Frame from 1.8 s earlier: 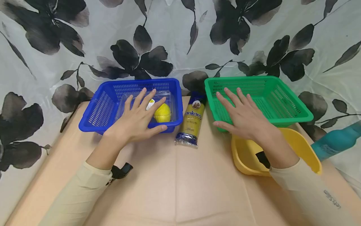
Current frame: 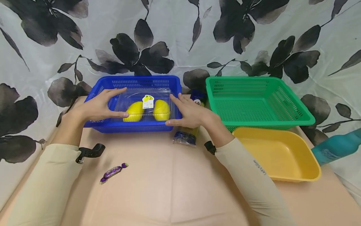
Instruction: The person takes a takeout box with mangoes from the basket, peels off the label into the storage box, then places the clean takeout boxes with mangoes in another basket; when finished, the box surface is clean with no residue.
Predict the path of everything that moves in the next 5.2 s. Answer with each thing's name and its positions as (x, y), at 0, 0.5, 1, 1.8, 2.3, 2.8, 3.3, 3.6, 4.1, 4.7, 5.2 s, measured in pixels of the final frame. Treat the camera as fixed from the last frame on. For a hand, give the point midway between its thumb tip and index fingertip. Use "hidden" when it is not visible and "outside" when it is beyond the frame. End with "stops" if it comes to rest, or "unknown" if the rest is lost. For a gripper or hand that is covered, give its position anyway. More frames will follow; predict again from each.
clear takeout box with mangoes: (144, 105) (144, 105) (143, 105) (144, 105) (140, 101) (132, 96) (142, 92) (145, 95) (164, 104) (187, 130) (198, 151)
white and yellow label sticker: (148, 102) (148, 102) (147, 102) (148, 102) (146, 99) (138, 91) (147, 88) (147, 89) (166, 95) (189, 119) (199, 142)
left hand: (124, 101) (122, 99) (123, 99) (124, 99) (119, 93) (107, 86) (109, 81) (109, 83) (126, 90) (142, 124) (153, 149)
right hand: (167, 108) (170, 108) (170, 108) (171, 109) (171, 110) (171, 110) (175, 102) (179, 102) (203, 108) (229, 130) (240, 149)

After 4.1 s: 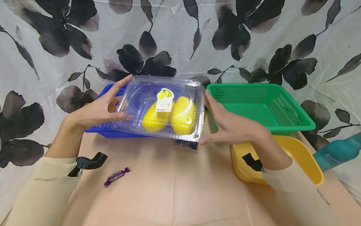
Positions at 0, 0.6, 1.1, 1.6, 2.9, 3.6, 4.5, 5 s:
clear takeout box with mangoes: (161, 108) (182, 133) (194, 155) (188, 169) stops
white and yellow label sticker: (165, 100) (185, 124) (195, 146) (193, 162) (193, 165) stops
left hand: (128, 96) (142, 128) (151, 152) (151, 164) (161, 172) (164, 171) (165, 170) unknown
right hand: (200, 114) (225, 135) (236, 154) (230, 173) (198, 162) (183, 167) (193, 171) (194, 170)

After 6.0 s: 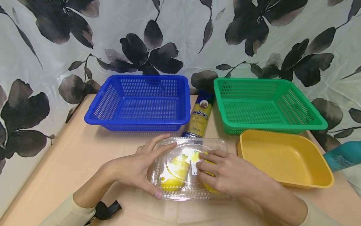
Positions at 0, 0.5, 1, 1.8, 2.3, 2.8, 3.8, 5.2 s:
white and yellow label sticker: (196, 163) (195, 162) (195, 157) (214, 140) (231, 133) (242, 129) (270, 136) (284, 151)
right hand: (204, 173) (204, 171) (200, 166) (220, 142) (240, 136) (250, 130) (280, 135) (288, 150)

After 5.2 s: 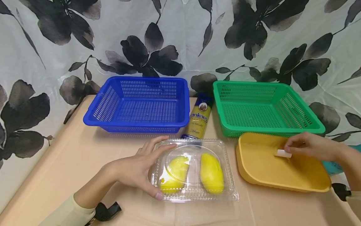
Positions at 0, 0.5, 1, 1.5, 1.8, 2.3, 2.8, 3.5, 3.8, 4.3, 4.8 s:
clear takeout box with mangoes: hidden (193, 170) (193, 170) (194, 170) (194, 170) (195, 171) (195, 170) (194, 172) (195, 168) (203, 149) (220, 131)
white and yellow label sticker: (283, 153) (279, 159) (278, 158) (282, 158) stops
right hand: (287, 152) (286, 160) (277, 158) (262, 153) (248, 150) (231, 159) (225, 170) (225, 171) (227, 168) (240, 152) (258, 137)

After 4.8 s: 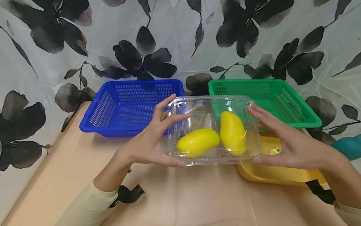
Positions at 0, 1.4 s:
clear takeout box with mangoes: (213, 130) (259, 97)
left hand: (186, 140) (236, 105)
right hand: (251, 135) (290, 98)

